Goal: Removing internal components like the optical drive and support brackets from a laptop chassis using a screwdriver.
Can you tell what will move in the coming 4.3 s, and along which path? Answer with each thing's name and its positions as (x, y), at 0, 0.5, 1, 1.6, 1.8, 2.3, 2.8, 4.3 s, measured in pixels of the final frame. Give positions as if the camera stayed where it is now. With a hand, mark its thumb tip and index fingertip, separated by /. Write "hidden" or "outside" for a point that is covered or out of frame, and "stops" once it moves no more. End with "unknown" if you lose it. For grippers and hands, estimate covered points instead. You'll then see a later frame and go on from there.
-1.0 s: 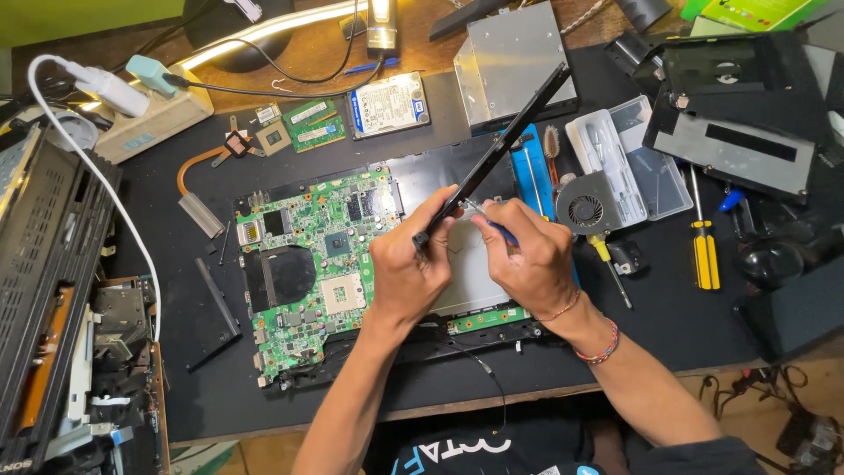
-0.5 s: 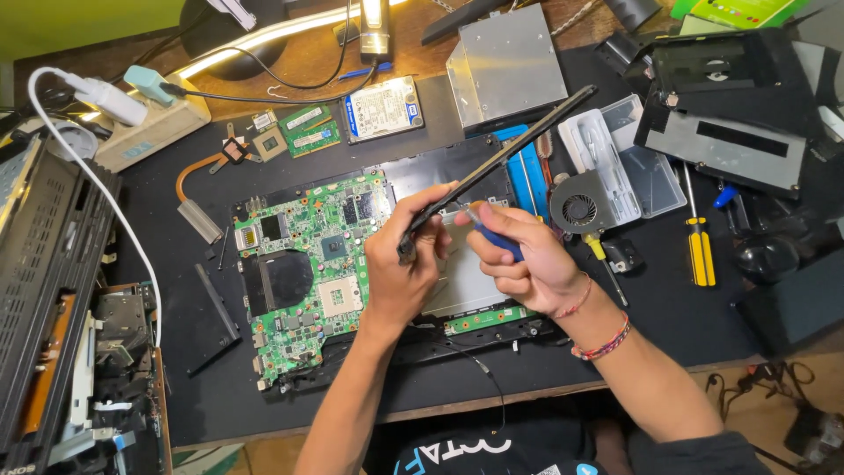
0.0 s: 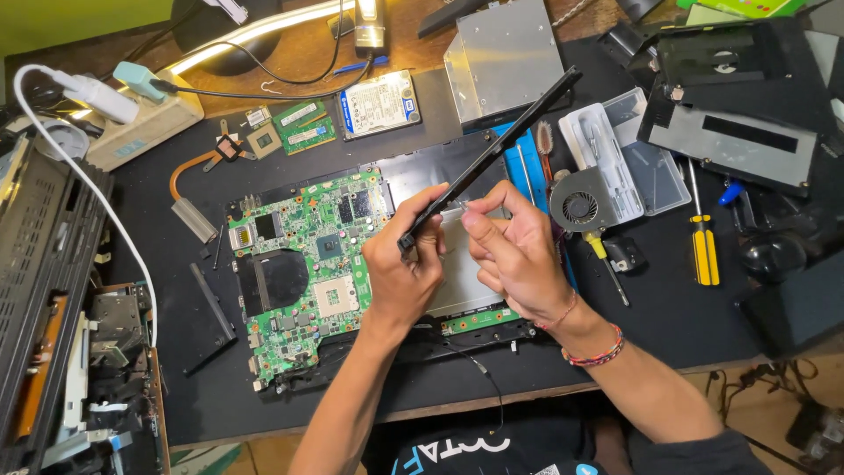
right hand: (468, 215)/(470, 215) (462, 216)/(464, 216) (460, 211)/(467, 215) (478, 208)/(480, 221) (469, 218)/(480, 218) (474, 209)/(478, 215) (464, 211)/(477, 210) (469, 212)/(494, 215)

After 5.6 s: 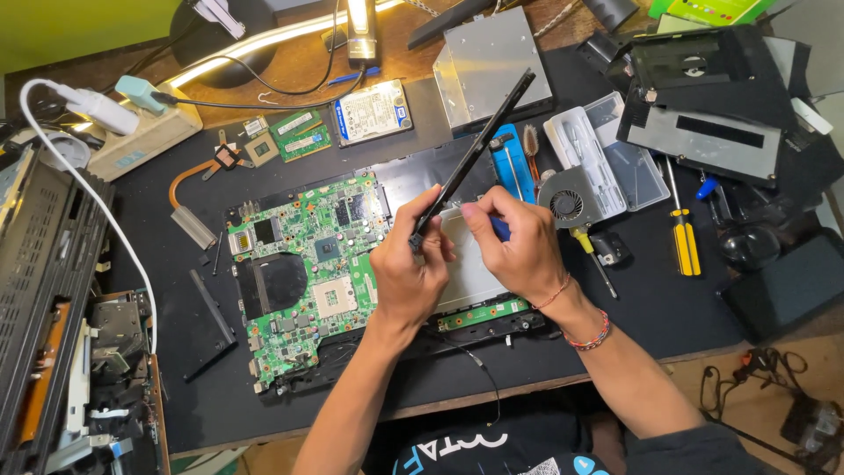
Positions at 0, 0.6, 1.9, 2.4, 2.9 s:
long black plastic laptop frame piece: (472, 156) (473, 157) (479, 160) (481, 163) (495, 171)
left hand: (431, 220)/(438, 194) (430, 221)/(436, 194) (431, 223)/(441, 196) (432, 222)/(443, 197) (440, 229)/(455, 202)
right hand: (469, 205)/(481, 230) (469, 205)/(477, 223) (468, 204)/(481, 229) (467, 207)/(480, 208) (467, 212)/(472, 215)

